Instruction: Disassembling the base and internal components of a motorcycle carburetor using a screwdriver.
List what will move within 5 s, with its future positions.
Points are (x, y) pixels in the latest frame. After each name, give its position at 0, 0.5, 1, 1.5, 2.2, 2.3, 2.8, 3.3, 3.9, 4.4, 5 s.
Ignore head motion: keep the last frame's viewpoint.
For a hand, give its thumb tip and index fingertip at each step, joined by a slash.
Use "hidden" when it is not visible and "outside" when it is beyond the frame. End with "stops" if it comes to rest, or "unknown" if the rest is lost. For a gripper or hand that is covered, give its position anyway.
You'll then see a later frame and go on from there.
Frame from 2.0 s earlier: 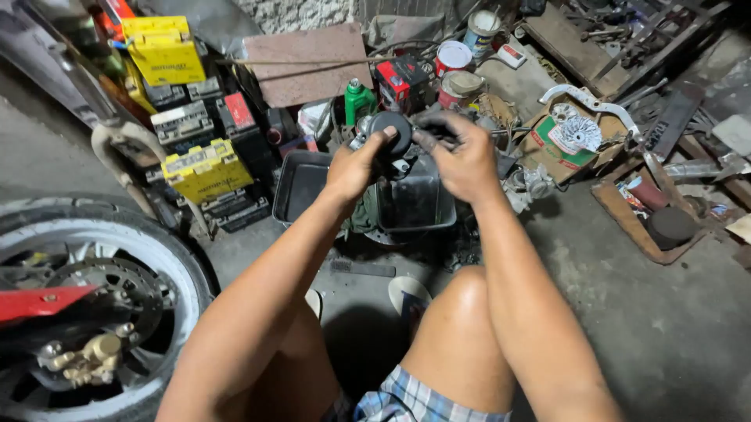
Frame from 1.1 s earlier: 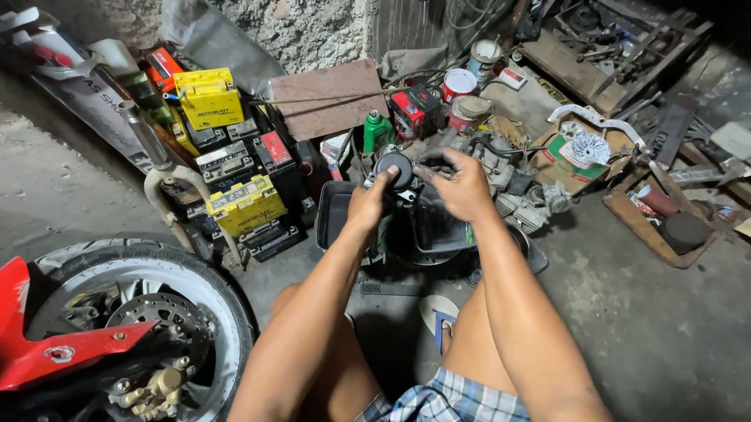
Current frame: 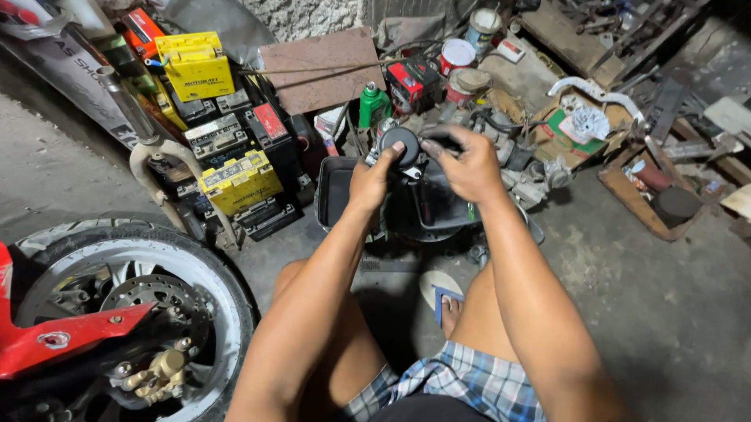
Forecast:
silver carburetor with black cap: (395, 152) (374, 143) (369, 141) (374, 144) (367, 143) (367, 142) (344, 132) (346, 133) (347, 132) (344, 133) (333, 131)
red and black screwdriver: (425, 206) (425, 206) (425, 206) (425, 206) (430, 183) (438, 176) (441, 152) (439, 153) (444, 156) (444, 149) (433, 147)
small dark-handled cleaning brush: (437, 140) (418, 137) (410, 138) (412, 133) hidden hidden hidden hidden hidden hidden hidden
left hand: (411, 140)/(384, 155) (385, 148)/(350, 132) (378, 143)/(348, 128) (383, 136)/(358, 139) (376, 138)/(342, 144) (373, 140)/(337, 146) (365, 130)/(311, 131) (375, 136)/(308, 124) (382, 145)/(302, 118) (380, 146)/(298, 116) (365, 145)/(285, 120)
right hand: (423, 143)/(423, 131) (408, 137)/(405, 129) (398, 138)/(397, 133) (410, 136)/(403, 129) (426, 188)/(432, 186) (436, 179)/(443, 175) (441, 167)/(442, 143) (447, 172)/(448, 153) (463, 170)/(462, 159) (483, 139)/(478, 142) (452, 161)/(460, 149)

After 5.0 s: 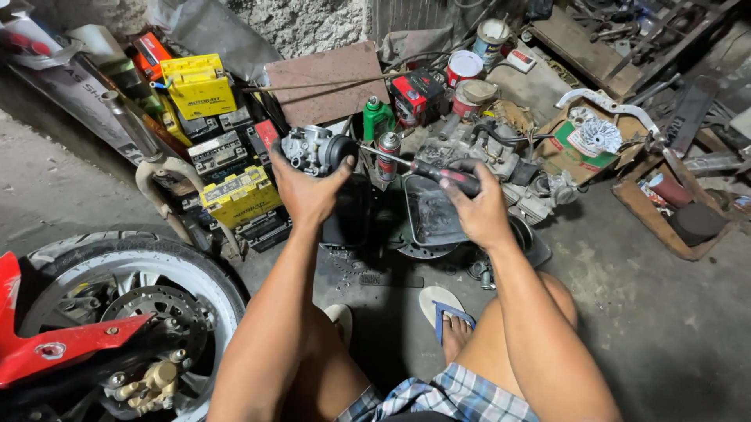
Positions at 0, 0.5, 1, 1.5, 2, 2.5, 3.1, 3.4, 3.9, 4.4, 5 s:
silver carburetor with black cap: (318, 151) (309, 148) (307, 150) (309, 152) (311, 146) (315, 150) (324, 156) (335, 158) (329, 153) (352, 158) (380, 172)
red and black screwdriver: (417, 168) (412, 168) (410, 173) (411, 177) (418, 182) (426, 188) (450, 180) (425, 166) (412, 182) (435, 156) (426, 165)
left hand: (349, 165)/(273, 141) (345, 161)/(254, 126) (344, 166)/(253, 125) (344, 169)/(258, 123) (353, 176)/(251, 123) (360, 193)/(247, 133) (320, 142)/(335, 155) (335, 152)/(318, 152) (350, 161)/(290, 141) (376, 178)/(309, 131) (391, 199)/(343, 132)
right hand: (437, 182)/(445, 169) (444, 176)/(444, 179) (432, 198)/(436, 180) (434, 191)/(430, 177) (440, 187)/(433, 195) (434, 202)/(433, 187) (443, 193)/(454, 175) (427, 174)/(421, 153) (419, 195)/(409, 179) (402, 178)/(415, 155) (391, 186)/(400, 170)

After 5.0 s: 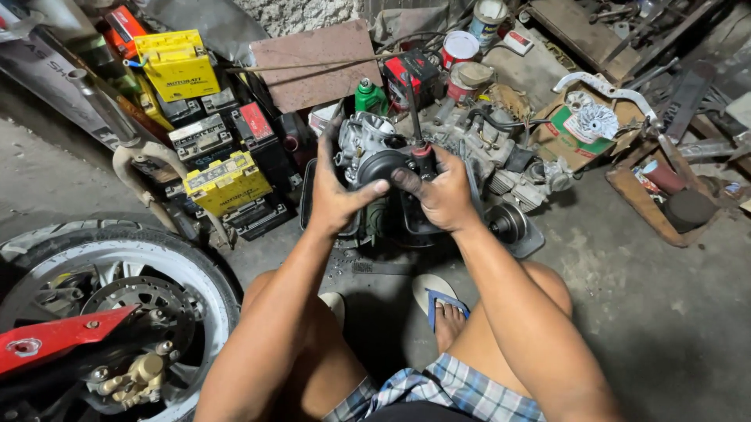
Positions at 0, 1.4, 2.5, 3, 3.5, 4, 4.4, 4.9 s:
silver carburetor with black cap: (373, 157) (331, 142) (329, 139) (331, 138) (330, 137) (328, 136) (320, 135) (322, 137)
red and black screwdriver: (421, 150) (434, 185) (429, 175) (426, 188) (429, 172) (427, 160) (421, 154) (424, 161)
left hand: (385, 186)/(334, 114) (365, 167)/(290, 116) (368, 167)/(283, 110) (369, 177)/(281, 108) (368, 169)/(285, 112) (363, 163)/(284, 116) (356, 162)/(275, 119) (359, 162)/(276, 120)
right hand: (385, 172)/(395, 155) (449, 209)/(451, 187) (449, 174)/(448, 166) (439, 198)/(424, 189) (472, 168)/(457, 174) (461, 169)/(474, 159) (469, 152)/(461, 158) (465, 165)/(464, 160)

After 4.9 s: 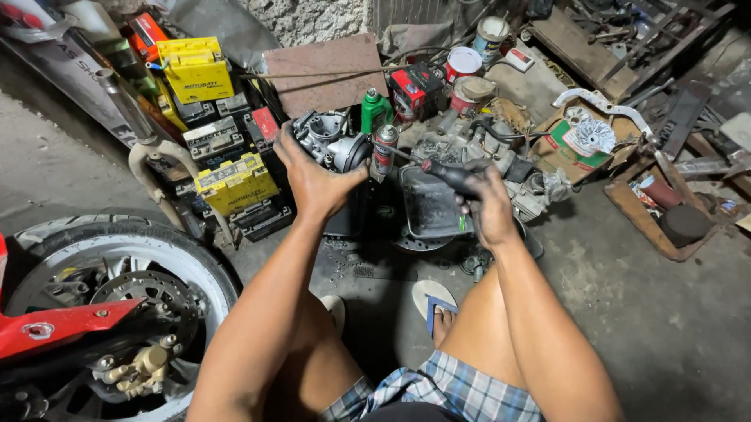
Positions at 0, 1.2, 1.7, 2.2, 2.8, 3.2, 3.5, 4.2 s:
red and black screwdriver: (427, 166) (426, 170) (430, 169) (424, 171) (426, 173) (415, 184) (442, 171) (422, 200)
left hand: (365, 166)/(288, 123) (365, 170)/(291, 129) (367, 172)/(295, 130) (365, 167)/(290, 127) (367, 174)/(289, 131) (366, 165)/(287, 125) (347, 139)/(307, 142) (318, 131)/(325, 138)
right hand: (467, 172)/(465, 167) (474, 165)/(458, 189) (470, 171)/(460, 180) (476, 170)/(457, 182) (478, 175)/(460, 200) (431, 210)/(428, 193) (427, 199)/(432, 185) (417, 212)/(433, 203)

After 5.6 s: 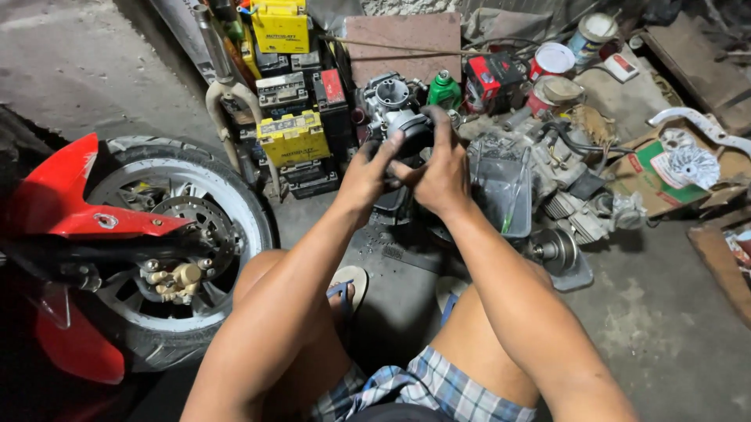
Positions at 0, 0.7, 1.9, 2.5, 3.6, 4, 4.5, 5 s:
silver carburetor with black cap: (393, 115) (381, 111) (360, 127) (377, 142) (361, 135) (362, 127) (356, 124) (358, 122)
small dark-handled cleaning brush: hidden hidden hidden (511, 137) (398, 133) (411, 128) (398, 131) (411, 132)
left hand: (398, 131)/(391, 143) (403, 111)/(392, 103) (369, 162)/(341, 113) (374, 176)/(359, 122) (366, 170)/(341, 114) (367, 164)/(338, 108) (364, 159)/(331, 109) (366, 156)/(330, 108)
right hand: (392, 162)/(422, 109) (379, 162)/(410, 114) (512, 182)/(531, 179) (496, 161)/(515, 154) (416, 153)/(411, 141) (427, 146)/(421, 140) (414, 152)/(411, 143) (417, 145)/(412, 135)

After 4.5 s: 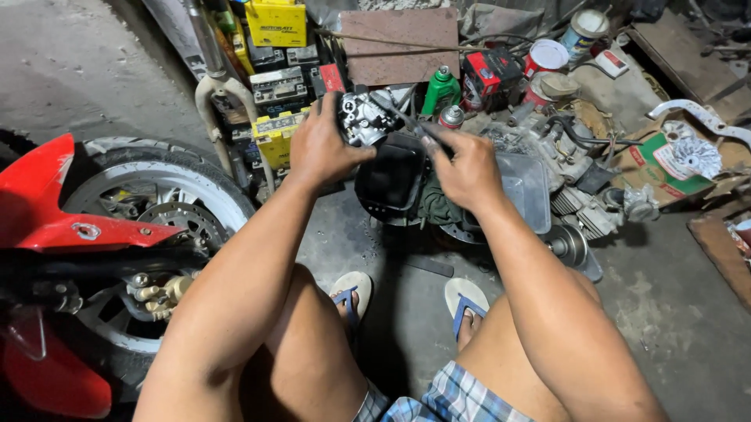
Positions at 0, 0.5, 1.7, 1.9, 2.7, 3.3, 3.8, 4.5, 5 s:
small dark-handled cleaning brush: (413, 124) (428, 124) (429, 122) (435, 119) (432, 120) (448, 107) (452, 109) (447, 113) (429, 150)
left hand: (375, 155)/(338, 102) (377, 152)/(336, 101) (356, 134)/(346, 120) (354, 135)/(344, 122) (347, 126)/(348, 129) (361, 129)/(365, 134) (361, 124)/(363, 130) (360, 120)/(364, 125) (347, 117)/(356, 118)
right hand: (431, 146)/(427, 136) (434, 138)/(429, 127) (440, 131)/(437, 126) (451, 132)/(448, 125) (445, 135)/(441, 131) (459, 126)/(455, 121) (466, 125)/(464, 119) (458, 128)/(457, 122) (448, 166)/(449, 154)

